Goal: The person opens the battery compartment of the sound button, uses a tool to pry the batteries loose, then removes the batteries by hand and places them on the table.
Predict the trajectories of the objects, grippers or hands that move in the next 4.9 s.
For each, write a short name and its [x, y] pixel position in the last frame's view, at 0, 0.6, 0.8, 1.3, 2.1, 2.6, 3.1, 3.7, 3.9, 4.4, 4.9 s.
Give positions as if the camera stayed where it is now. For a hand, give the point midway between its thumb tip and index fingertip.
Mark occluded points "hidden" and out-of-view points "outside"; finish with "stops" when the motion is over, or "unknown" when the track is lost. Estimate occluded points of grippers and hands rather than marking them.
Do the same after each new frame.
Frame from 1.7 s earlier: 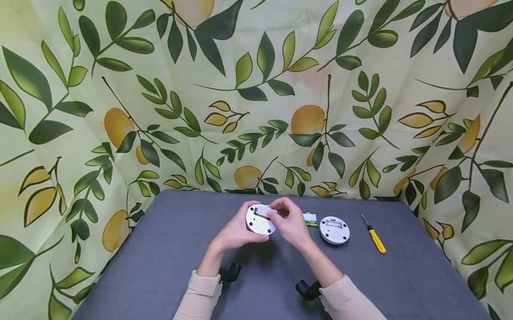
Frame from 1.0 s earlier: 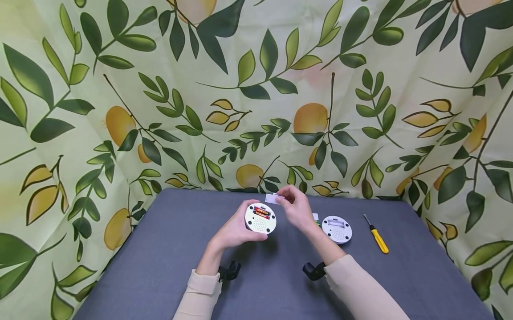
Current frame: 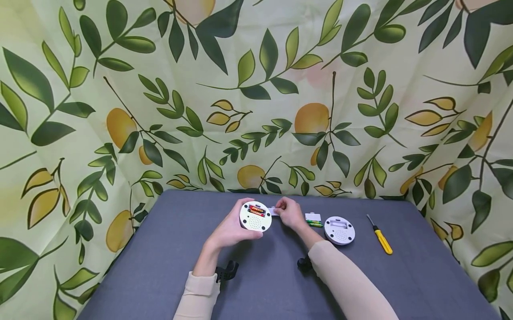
right hand: [278, 210] [277, 213] [277, 213] [278, 209] [294, 218] [313, 226] [340, 231] [370, 233] [378, 233] [390, 237] [392, 241]

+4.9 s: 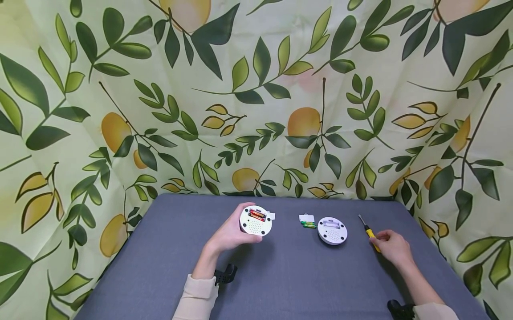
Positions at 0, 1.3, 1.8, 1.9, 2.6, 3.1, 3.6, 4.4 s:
yellow-handled screwdriver: [371, 235] [373, 233] [374, 230] [375, 228] [362, 218] [345, 215] [333, 212] [316, 207]
right hand: [382, 240] [386, 237] [383, 233] [383, 231] [370, 219] [350, 216] [340, 214] [322, 211]

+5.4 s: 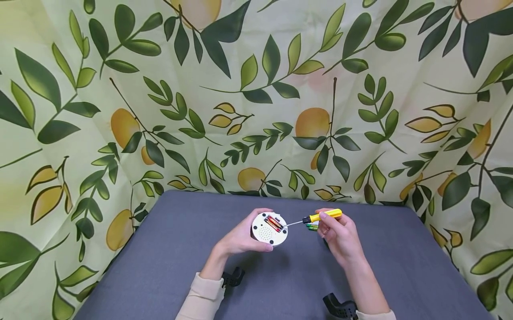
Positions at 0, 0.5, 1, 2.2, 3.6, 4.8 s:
yellow-handled screwdriver: [316, 218] [316, 219] [315, 220] [311, 221] [302, 214] [293, 206]
right hand: [322, 216] [320, 215] [316, 216] [318, 222] [306, 213] [294, 200]

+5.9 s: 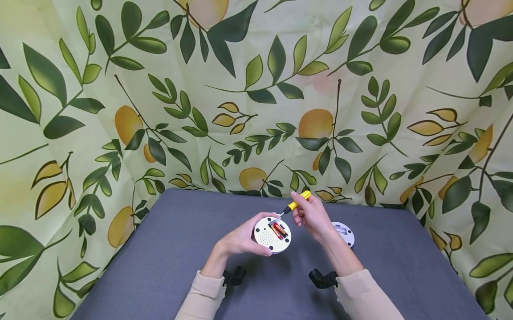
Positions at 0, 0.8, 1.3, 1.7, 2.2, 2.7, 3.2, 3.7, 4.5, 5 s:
yellow-handled screwdriver: [294, 204] [295, 206] [293, 204] [302, 208] [313, 218] [328, 231] [348, 238] [369, 239] [390, 237] [391, 240]
right hand: [294, 200] [296, 202] [297, 199] [306, 204] [319, 216] [333, 233] [352, 241] [373, 242] [399, 241] [400, 245]

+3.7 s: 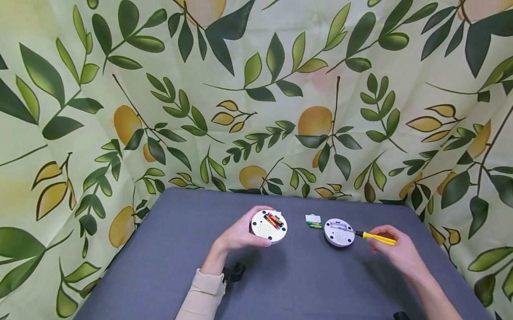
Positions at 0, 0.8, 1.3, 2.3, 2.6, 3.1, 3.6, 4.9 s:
yellow-handled screwdriver: [369, 236] [390, 233] [390, 236] [389, 246] stops
right hand: [373, 238] [398, 237] [400, 241] [390, 230] [371, 224] [337, 222] [310, 228] [287, 227]

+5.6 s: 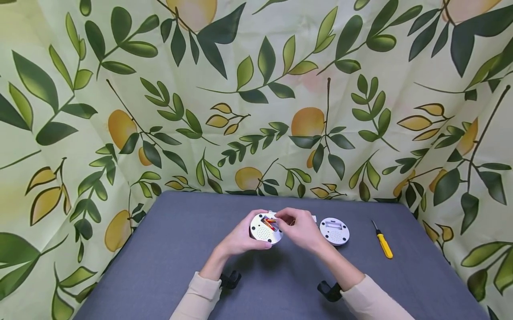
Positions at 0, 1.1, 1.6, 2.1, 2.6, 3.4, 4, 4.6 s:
round white sound button: [265, 229] [259, 225] [257, 221] [256, 217] [253, 216] [253, 216] [255, 219] [258, 222]
red and orange battery: [270, 221] [276, 212] [277, 209] [277, 214] [274, 220] [273, 221] [273, 221] hidden
left hand: [272, 230] [264, 226] [262, 222] [260, 218] [257, 217] [257, 218] [260, 219] [263, 223]
right hand: [278, 223] [284, 214] [284, 212] [280, 217] [278, 222] [282, 218] [281, 205] [272, 204]

